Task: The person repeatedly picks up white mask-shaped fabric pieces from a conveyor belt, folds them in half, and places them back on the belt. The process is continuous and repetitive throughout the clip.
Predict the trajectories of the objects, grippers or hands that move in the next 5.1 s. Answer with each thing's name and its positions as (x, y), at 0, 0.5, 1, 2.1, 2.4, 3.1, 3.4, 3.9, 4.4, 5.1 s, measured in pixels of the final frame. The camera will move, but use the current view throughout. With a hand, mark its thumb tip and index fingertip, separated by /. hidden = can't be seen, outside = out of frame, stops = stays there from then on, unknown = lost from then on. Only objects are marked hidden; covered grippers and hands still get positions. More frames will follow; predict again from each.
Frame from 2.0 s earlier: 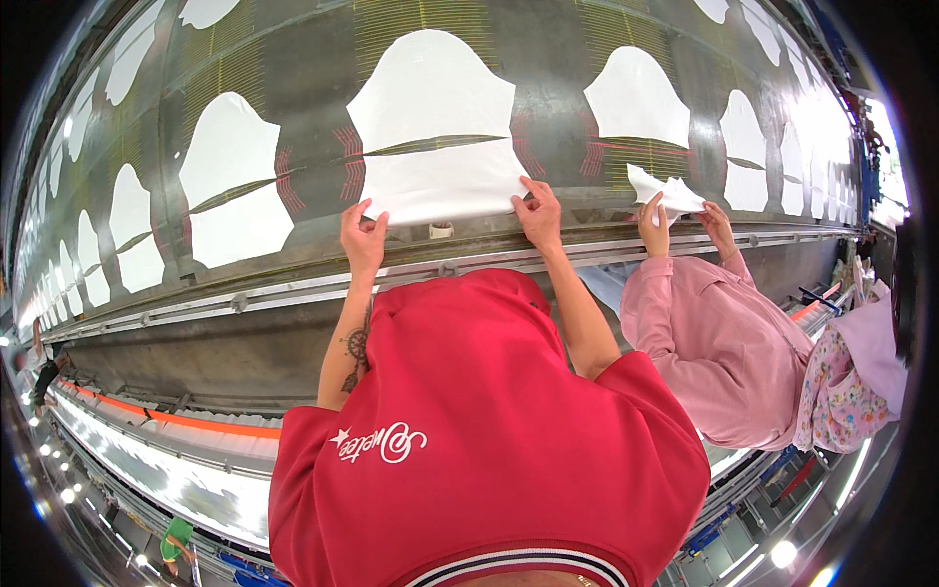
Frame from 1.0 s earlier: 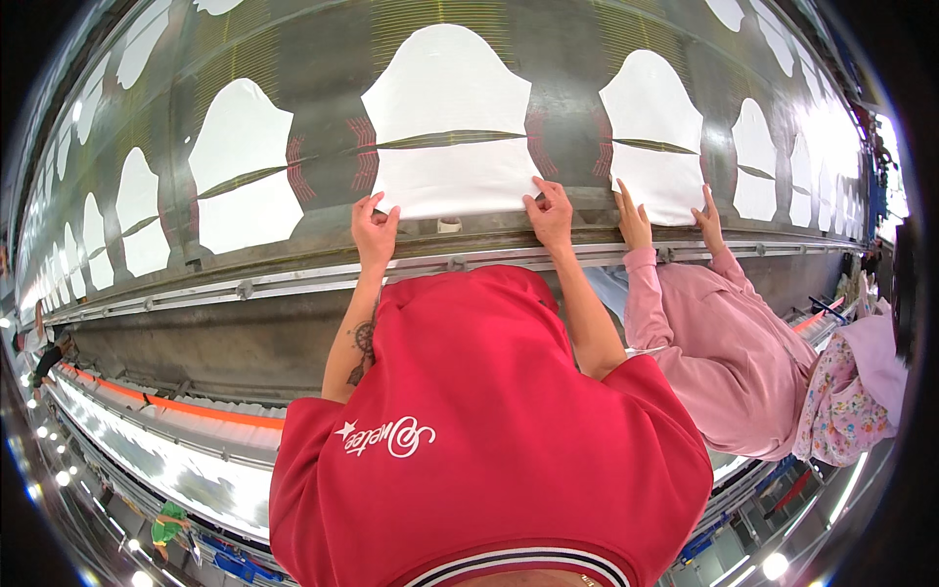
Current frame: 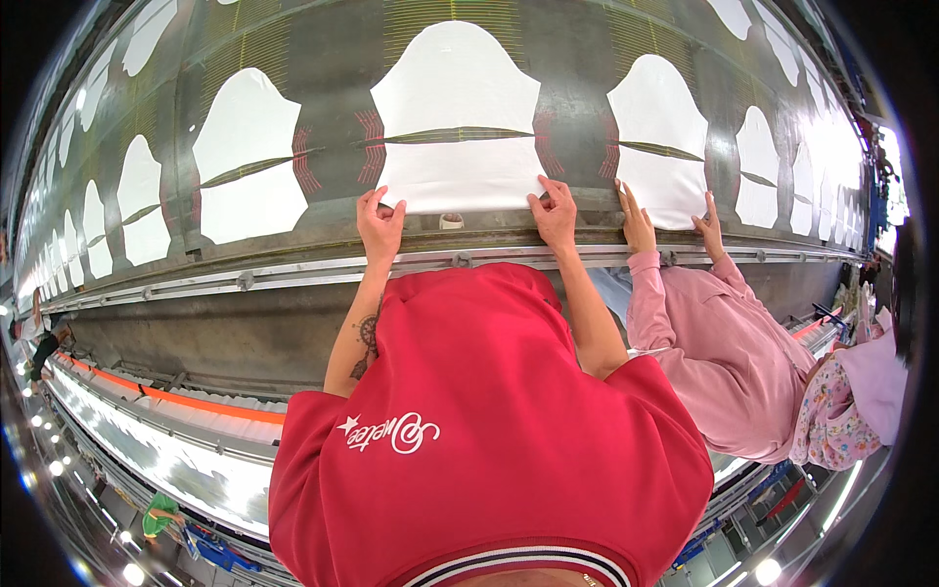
left hand: (403, 203)/(387, 188) (402, 202)/(384, 187) (401, 202)/(383, 187) (402, 202)/(383, 185) (402, 202)/(383, 185) (404, 204)/(383, 186) (420, 187)/(402, 160) (425, 174)/(409, 141) (428, 221)/(426, 185) (445, 224)/(441, 182)
right hand: (530, 196)/(539, 176) (529, 196)/(536, 176) (528, 196)/(536, 175) (528, 198)/(538, 177) (527, 198)/(538, 177) (530, 199)/(541, 178) (525, 183)/(532, 164) (454, 191)/(454, 158) (469, 190)/(478, 155) (468, 189)/(481, 153)

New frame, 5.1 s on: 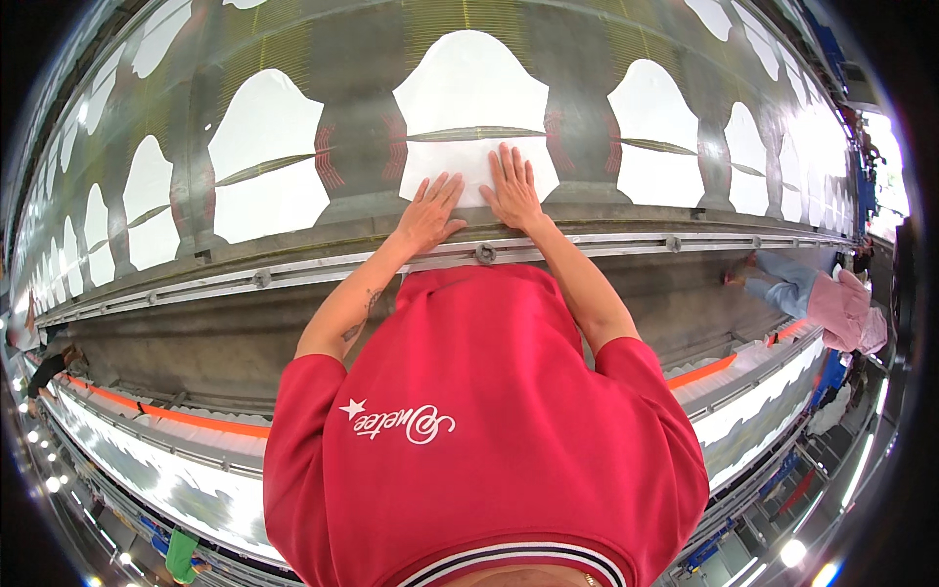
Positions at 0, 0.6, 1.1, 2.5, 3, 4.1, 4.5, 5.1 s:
left hand: (463, 221)/(458, 181) (432, 208)/(403, 184) (410, 197)/(389, 186) (412, 197)/(415, 193) (415, 196)/(423, 189) (407, 192)/(404, 190) (405, 190)/(407, 191) (405, 191)/(400, 199)
right hand: (483, 188)/(494, 153) (485, 198)/(490, 165) (456, 176)/(457, 149) (425, 143)/(427, 144) (429, 139)/(428, 140) (416, 147)/(408, 142) stops

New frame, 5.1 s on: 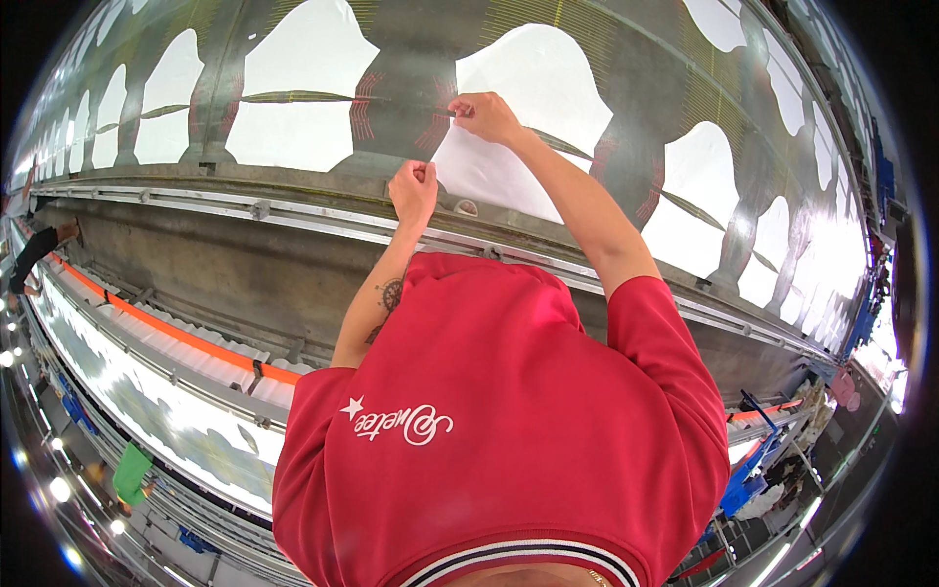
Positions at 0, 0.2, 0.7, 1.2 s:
left hand: (433, 164)/(425, 170) (431, 164)/(426, 170) (429, 165)/(422, 169) (495, 176)/(501, 146)
right hand: (457, 121)/(454, 109) (459, 122)/(455, 111) (482, 197)/(478, 157) (498, 185)/(507, 144)

